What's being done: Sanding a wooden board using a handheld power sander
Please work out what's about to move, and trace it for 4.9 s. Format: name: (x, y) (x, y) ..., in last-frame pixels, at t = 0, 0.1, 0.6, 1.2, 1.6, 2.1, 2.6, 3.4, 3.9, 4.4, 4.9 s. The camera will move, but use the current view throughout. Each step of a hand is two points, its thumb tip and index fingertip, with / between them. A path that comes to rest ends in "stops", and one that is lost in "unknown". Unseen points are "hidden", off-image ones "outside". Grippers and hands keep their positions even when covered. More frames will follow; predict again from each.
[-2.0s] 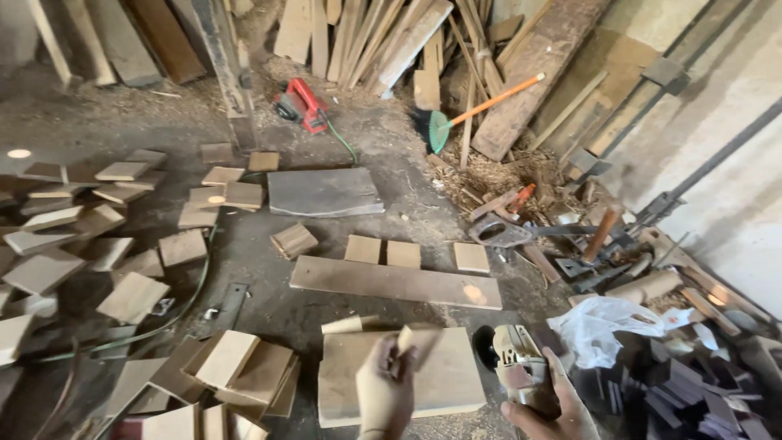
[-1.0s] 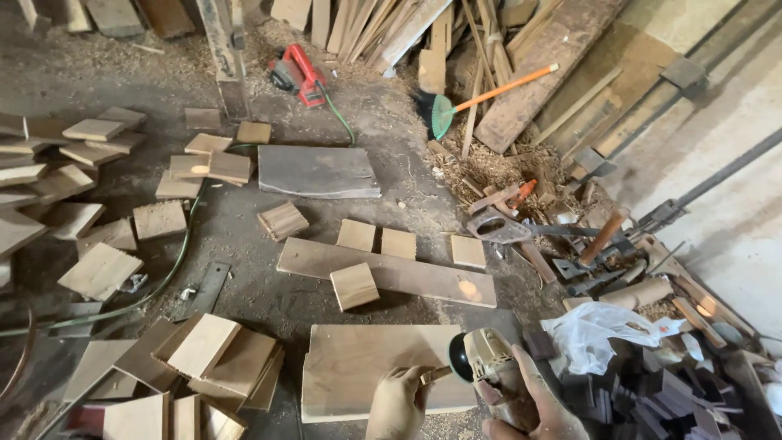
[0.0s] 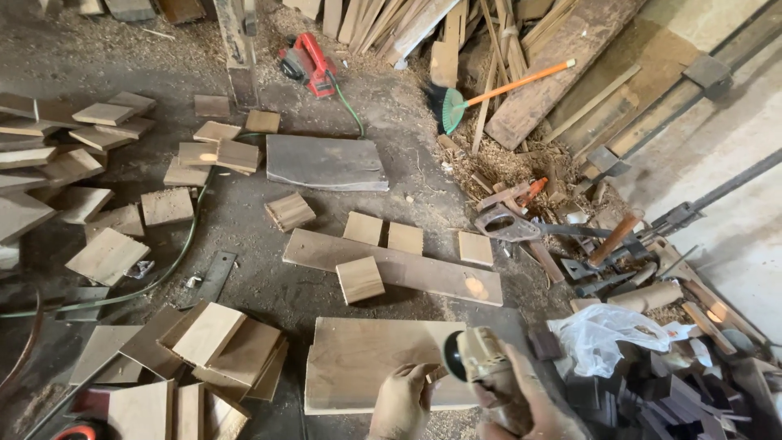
handheld power sander: (484, 369) (473, 371) (484, 370) (492, 367) (469, 375) (511, 362) (461, 368) (500, 367) (464, 371) (540, 367) (527, 370)
small square wooden block: (435, 374) (432, 378) (435, 376) (437, 373) (428, 378) (449, 372) (427, 379) (440, 375) (428, 377) (453, 375) (453, 370)
left hand: (427, 384)/(435, 371) (423, 382)/(434, 376) (429, 384)/(436, 375) (429, 383)/(433, 370) (425, 382)/(434, 378) (428, 386)/(434, 373) (428, 383)/(432, 376) (431, 386)/(434, 374) (427, 382)/(431, 376) (431, 388)/(439, 376) (441, 379)/(451, 371)
right hand: (481, 422)/(501, 349) (471, 431)/(490, 354) (481, 429)/(502, 350) (490, 423)/(503, 344) (484, 386)/(483, 345) (510, 417)/(536, 343) (464, 418)/(477, 351) (495, 424)/(522, 348) (478, 390)/(476, 350) (533, 422)/(563, 352) (521, 429)/(555, 358)

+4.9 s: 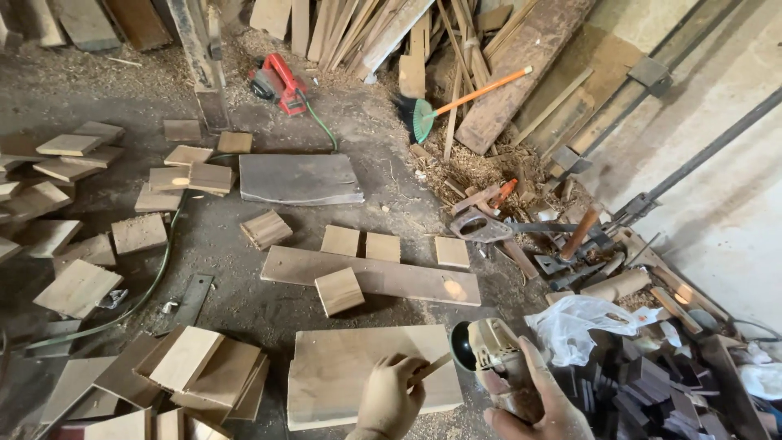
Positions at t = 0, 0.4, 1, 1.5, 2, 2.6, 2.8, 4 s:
handheld power sander: (496, 361) (487, 359) (459, 362) (442, 368) (500, 355) (503, 362) (499, 355) (446, 356)
small square wooden block: (430, 369) (427, 372) (418, 378) (408, 383) (427, 373) (431, 366) (438, 370) (418, 376)
left hand: (420, 378)/(429, 370) (414, 390)/(417, 379) (412, 386)/(416, 382) (412, 388)/(415, 386) (414, 391)/(417, 377) (422, 380)/(428, 374) (427, 378)/(434, 368) (418, 373)/(423, 369)
right hand: (494, 417)/(521, 346) (486, 411)/(512, 340) (463, 417)/(479, 339) (442, 428)/(455, 349) (499, 406)/(521, 335) (498, 418)/(530, 346) (494, 409)/(523, 341) (450, 409)/(460, 336)

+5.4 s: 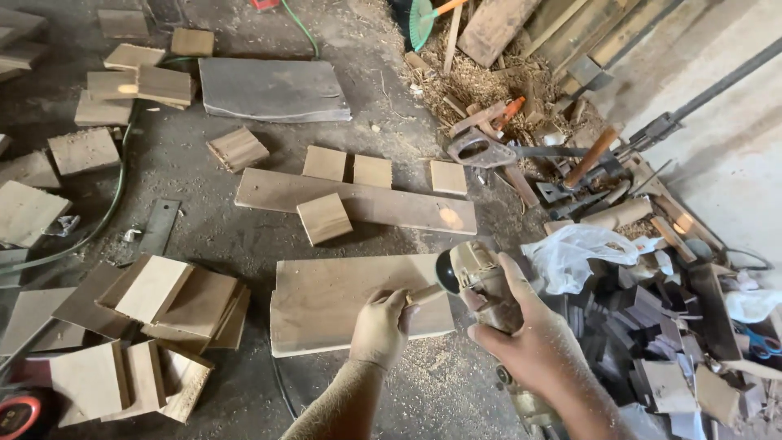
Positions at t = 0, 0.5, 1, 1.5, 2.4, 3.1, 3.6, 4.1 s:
handheld power sander: (481, 286) (450, 291) (497, 283) (452, 294) (532, 300) (489, 296) (476, 296) (441, 307)
small square wooden block: (423, 296) (412, 302) (427, 297) (411, 304) (421, 291) (420, 308) (417, 308) (402, 318)
left hand: (411, 306)/(411, 299) (411, 305)/(411, 299) (412, 306)/(412, 306) (411, 309)/(414, 303) (405, 306)/(406, 300) (409, 319)/(409, 312) (412, 318)/(407, 311) (414, 320)/(413, 317)
right hand: (477, 336)/(507, 258) (450, 344)/(476, 257) (486, 333)/(525, 252) (450, 351)/(478, 261) (521, 355)/(561, 278) (483, 352)/(518, 275) (473, 353)/(501, 271) (442, 367)/(468, 278)

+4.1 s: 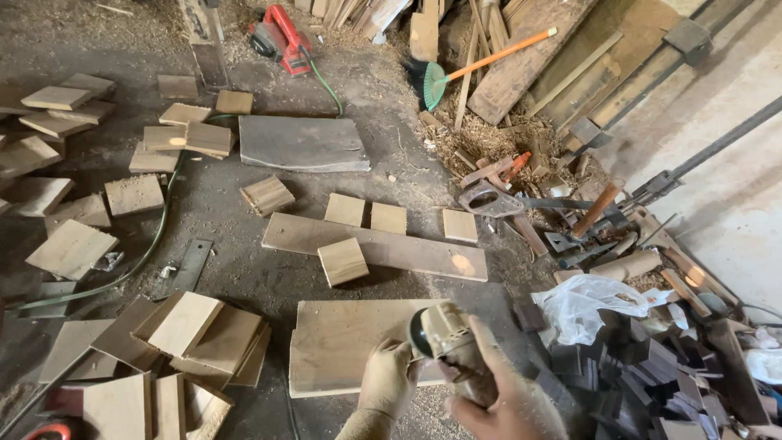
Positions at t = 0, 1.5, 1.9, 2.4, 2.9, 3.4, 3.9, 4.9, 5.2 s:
handheld power sander: (453, 347) (528, 344) (531, 355) (500, 352) (455, 332) (421, 324) (452, 327) (470, 334) (491, 341)
small square wooden block: (415, 358) (434, 346) (420, 353) (419, 343) (416, 341) (409, 346) (416, 339) stops
left hand: (426, 361)/(426, 358) (420, 361)/(418, 348) (403, 368)/(424, 357) (403, 367)/(421, 350) (433, 405)/(417, 363) (435, 410)/(414, 362) (440, 415)/(416, 364) (436, 407)/(417, 361) (424, 369)/(403, 356)
right hand: (454, 407)/(479, 320) (520, 398)/(557, 331) (522, 407)/(562, 342) (486, 402)/(528, 333) (454, 376)/(477, 312) (425, 372)/(445, 299) (449, 373)/(474, 305) (468, 377)/(494, 308) (486, 387)/(519, 325)

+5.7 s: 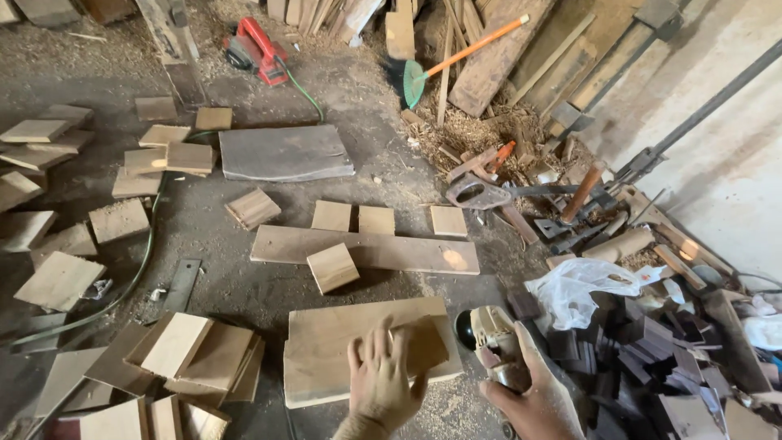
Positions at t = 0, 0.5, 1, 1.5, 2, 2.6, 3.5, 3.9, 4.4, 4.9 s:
handheld power sander: (495, 345) (474, 338) (447, 334) (420, 336) (440, 338) (451, 340) (425, 333) (418, 330) (443, 338) (428, 349)
left hand: (424, 370)/(403, 330) (457, 408)/(416, 364) (418, 396)/(421, 371) (413, 397)/(415, 372) (410, 396)/(417, 373) (408, 399)/(419, 374) (412, 394)/(416, 371) (414, 389)/(414, 367) (413, 397)/(417, 371) (415, 386)/(396, 378)
right hand: (488, 392)/(520, 328) (469, 385)/(499, 323) (451, 380)/(468, 311) (424, 384)/(442, 308) (442, 386)/(465, 314) (452, 389)/(475, 315) (428, 373)/(446, 303) (418, 375)/(439, 299) (450, 388)/(462, 316) (435, 399)/(442, 323)

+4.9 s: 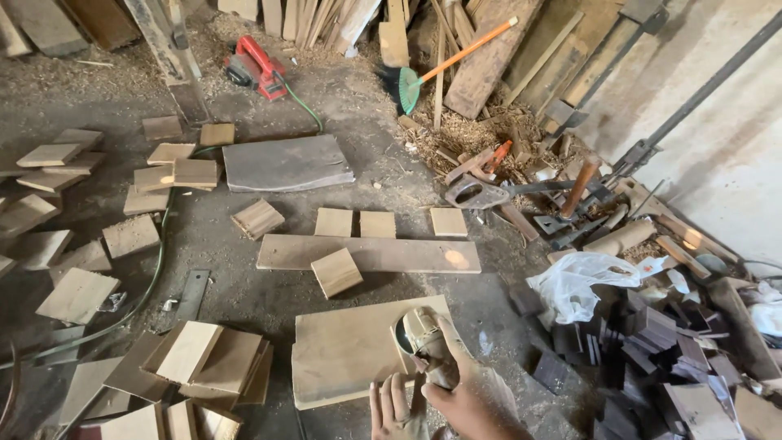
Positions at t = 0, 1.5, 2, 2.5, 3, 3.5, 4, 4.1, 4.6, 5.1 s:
handheld power sander: (428, 343) (509, 346) (457, 333) (434, 329) (430, 328) (410, 332) (465, 326) (474, 328) (491, 346) (478, 336)
small square wooden block: (408, 348) (408, 347) (417, 347) (413, 346) (408, 342) (405, 353) (419, 340) (414, 340) (409, 341) (416, 335)
left hand: (420, 383)/(400, 375) (423, 390)/(423, 367) (439, 405)/(417, 365) (413, 387)/(419, 367) (413, 386)/(417, 363) (419, 388)/(415, 363) (449, 413)/(422, 365) (448, 403)/(417, 363) (443, 373)/(393, 330) (444, 387)/(399, 344)
right hand: (437, 392)/(440, 318) (499, 391)/(538, 334) (457, 379)/(480, 315) (438, 375)/(455, 306) (433, 370)/(454, 300) (418, 381)/(429, 307) (465, 366)/(487, 298) (473, 371)/(495, 310) (484, 391)/(516, 331) (473, 381)/(501, 321)

